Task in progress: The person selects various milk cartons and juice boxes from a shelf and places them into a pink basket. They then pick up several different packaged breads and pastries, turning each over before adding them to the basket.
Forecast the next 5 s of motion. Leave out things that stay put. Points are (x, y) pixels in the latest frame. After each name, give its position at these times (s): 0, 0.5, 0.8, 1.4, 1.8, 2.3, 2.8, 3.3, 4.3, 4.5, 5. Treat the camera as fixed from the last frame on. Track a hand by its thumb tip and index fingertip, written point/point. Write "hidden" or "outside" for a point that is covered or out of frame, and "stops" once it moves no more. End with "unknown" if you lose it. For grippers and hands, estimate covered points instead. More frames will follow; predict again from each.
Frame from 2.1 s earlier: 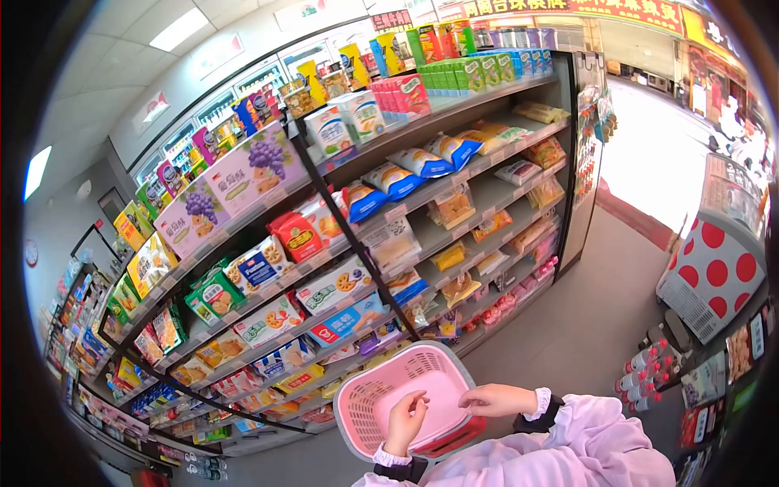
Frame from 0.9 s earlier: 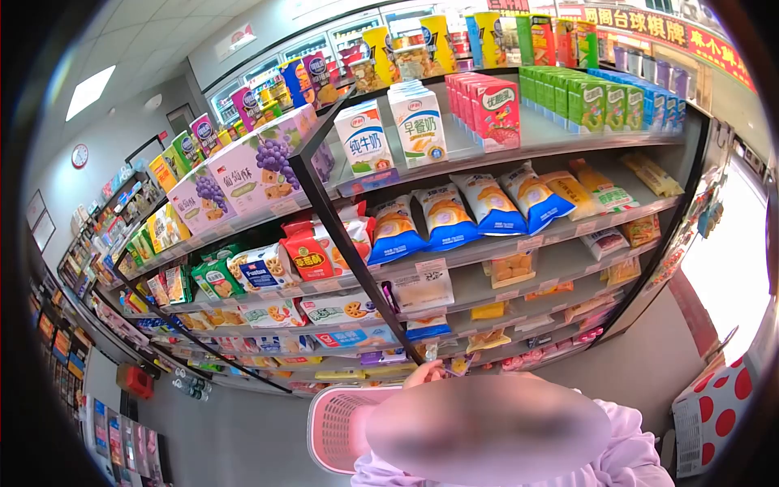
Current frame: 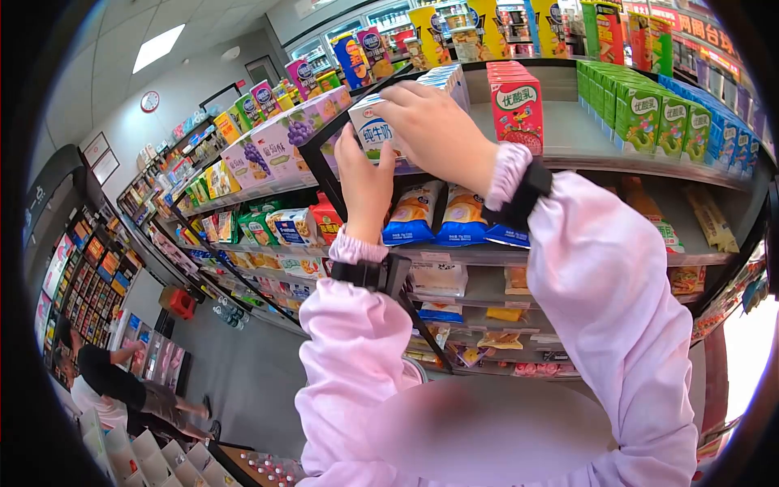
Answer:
white and blue pure milk carton: (376, 131) (377, 127) (372, 127) (428, 307) (439, 394) (387, 398) (391, 395) (408, 392) stops
left hand: (386, 145)/(351, 126) (395, 131)/(352, 119) (395, 132)/(346, 119) (437, 328)/(404, 294) (427, 399)/(428, 391) (376, 402)/(382, 398) (380, 397)/(385, 396) (402, 399)/(405, 395) (383, 405)/(384, 400) (387, 401)/(387, 395) (413, 245)/(412, 228)
right hand: (400, 132)/(384, 112) (382, 109)/(380, 104) (375, 119)/(371, 102) (428, 303)/(431, 282) (437, 373)/(439, 372) (386, 376)/(397, 378) (388, 401)/(388, 401) (400, 398)/(402, 398) (380, 388)/(379, 390) (395, 388)/(393, 390) (443, 207)/(432, 183)

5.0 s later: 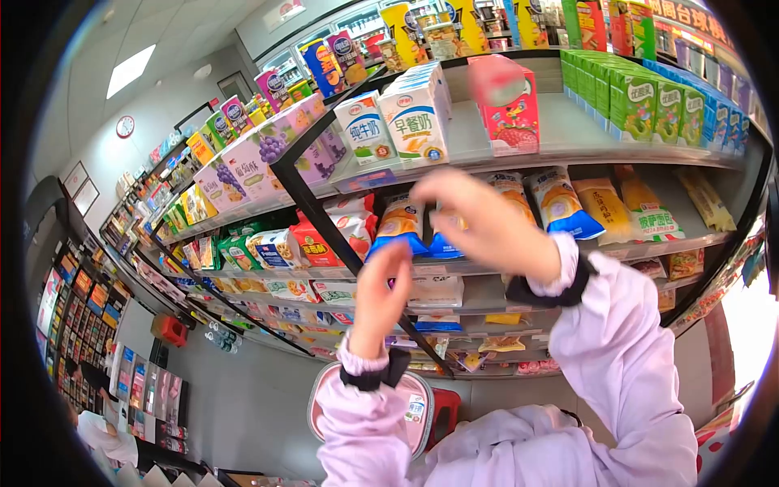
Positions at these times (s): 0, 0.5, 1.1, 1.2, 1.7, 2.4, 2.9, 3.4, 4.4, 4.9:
white breakfast milk carton with green lettering: (415, 127) (407, 130) (396, 117) (386, 117) (392, 349) (376, 413) (395, 407) stops
left hand: (407, 264)/(405, 245) (417, 134)/(393, 115) (401, 138)/(374, 102) (392, 144)/(360, 106) (392, 365)/(371, 337) (363, 408)/(369, 410) (386, 401)/(388, 397) (391, 402)/(386, 393) (389, 376)/(389, 369) (485, 182)/(477, 148)
right hand: (440, 221)/(425, 195) (429, 109)/(426, 91) (423, 109)/(412, 80) (418, 111)/(407, 75) (409, 348)/(398, 323) (376, 417)/(382, 420) (393, 412)/(397, 410) (383, 406)/(388, 404) (467, 407)/(460, 402) (557, 108)/(551, 69)

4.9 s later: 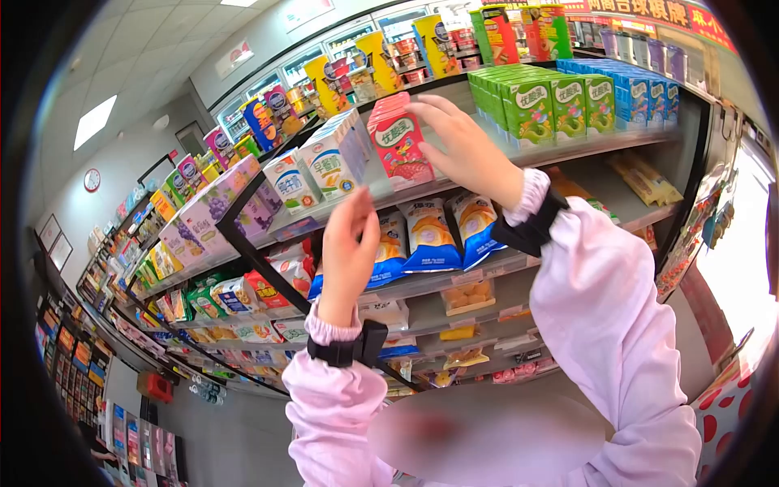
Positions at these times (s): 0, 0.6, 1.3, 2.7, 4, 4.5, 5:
red yogurt drink carton: (403, 150) (398, 147) (353, 178) (354, 440) (359, 432) stops
left hand: (374, 218)/(365, 191) (405, 157)/(388, 136) (361, 206)/(325, 168) (346, 442)/(354, 443) (352, 430)/(352, 428) (392, 407)/(391, 401) (474, 376)/(475, 367)
right hand: (427, 140)/(416, 107) (421, 141)/(418, 109) (394, 191)/(382, 127) (356, 439)/(363, 443) (355, 433)/(353, 435) (410, 410)/(403, 410) (515, 378)/(497, 375)

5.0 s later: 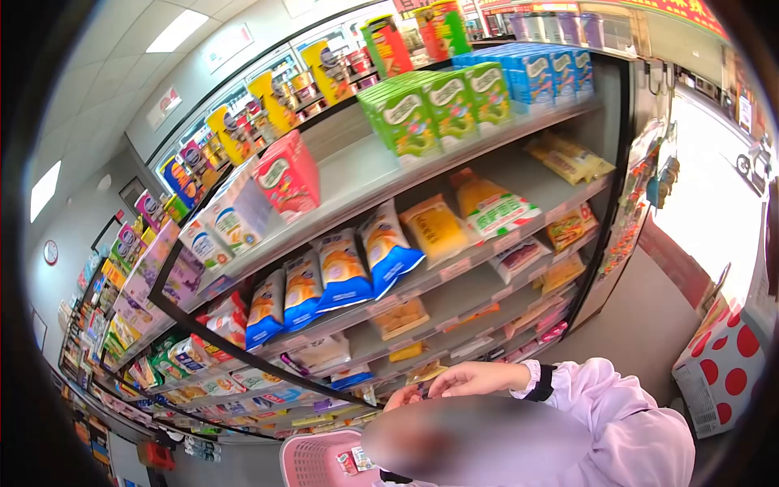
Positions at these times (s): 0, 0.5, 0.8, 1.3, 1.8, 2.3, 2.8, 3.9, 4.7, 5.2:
green yogurt drink carton: (408, 124) (408, 124) (408, 124) (407, 124) (407, 126) (388, 190) (372, 406) (361, 475) (374, 474) (374, 476)
left hand: (416, 397)/(416, 388) (465, 335)/(466, 323) (455, 262)/(455, 245) (397, 144)/(369, 127) (410, 133)/(387, 112) (396, 208)/(351, 175) (369, 414)/(353, 401) (356, 478)/(362, 478) (389, 481)/(391, 479) (339, 470)/(338, 466)
right hand: (447, 399)/(431, 396) (535, 335)/(518, 335) (534, 256)/(517, 251) (419, 94)/(407, 78) (428, 103)/(419, 88) (443, 178)/(422, 119) (391, 406)/(379, 386) (364, 473)/(362, 469) (370, 478)/(375, 475) (347, 461)/(350, 459)

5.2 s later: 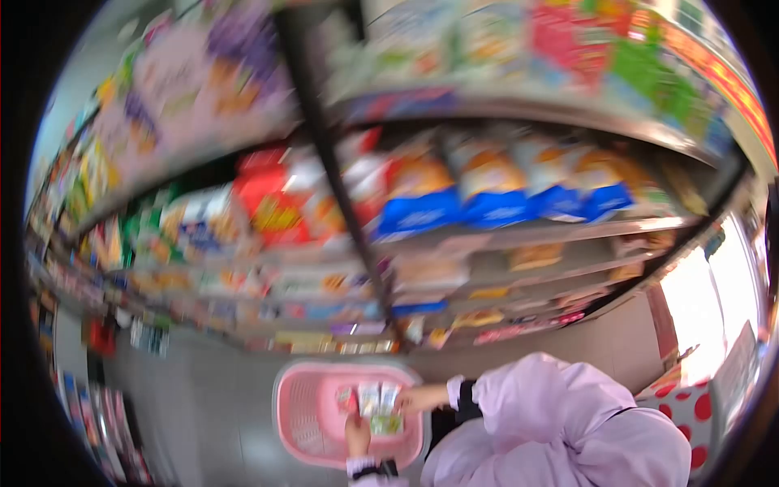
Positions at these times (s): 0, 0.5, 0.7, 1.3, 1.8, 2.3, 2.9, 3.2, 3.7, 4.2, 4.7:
blue yogurt drink carton: (719, 135) (719, 135) (719, 135) (719, 135) (719, 133) (725, 134) (748, 190) (678, 294) (535, 398) (394, 427) (360, 423)
left hand: (362, 419)/(360, 413) (552, 371)/(552, 353) (637, 352)/(636, 334) (732, 230)/(735, 208) (729, 160)/(723, 127) (728, 151)/(725, 122) (744, 200)/(748, 172) (683, 302)/(676, 278) (533, 401)/(528, 396) (379, 428)/(386, 425) (352, 428)/(356, 427)
right hand: (401, 414)/(399, 411) (600, 380)/(588, 373) (669, 361)/(658, 356) (744, 246)/(741, 236) (730, 137)/(731, 117) (734, 147)/(735, 127) (760, 204)/(765, 183) (694, 299)/(697, 266) (569, 404)/(554, 397) (417, 432)/(417, 428) (369, 416)/(372, 412)

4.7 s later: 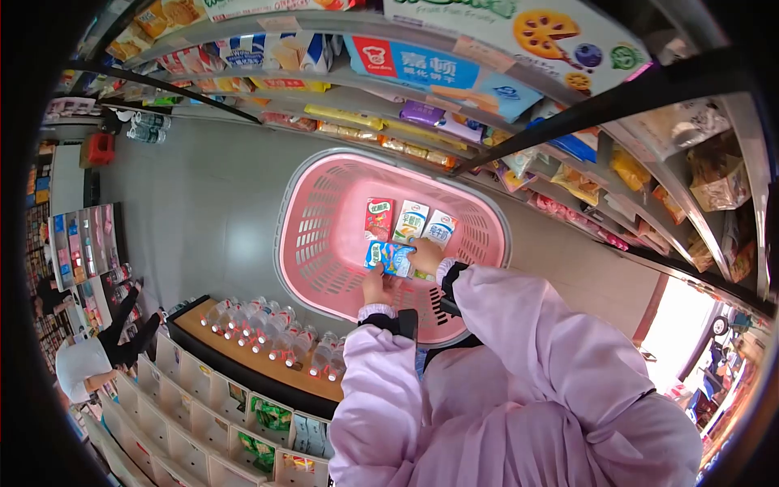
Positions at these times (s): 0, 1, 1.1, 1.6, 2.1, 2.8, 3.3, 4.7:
red yogurt drink carton: (379, 219) (379, 219) (379, 219) (379, 215) (376, 216) (411, 218) (430, 218) hidden
blue yogurt drink carton: (391, 258) (435, 239) (439, 244) (439, 256) (442, 221) (442, 221) hidden hidden
left hand: (378, 263)/(383, 261) (430, 241)/(426, 235) (435, 241)/(430, 236) (379, 219)/(359, 207) (377, 226)/(378, 240) (412, 228)/(415, 239) (423, 242)/(425, 235) unknown
right hand: (407, 253)/(411, 247) (432, 241)/(444, 226) (436, 242)/(456, 222) (438, 235)/(441, 222) (388, 209)/(387, 193) (423, 217)/(427, 207) (434, 252)/(437, 241) unknown

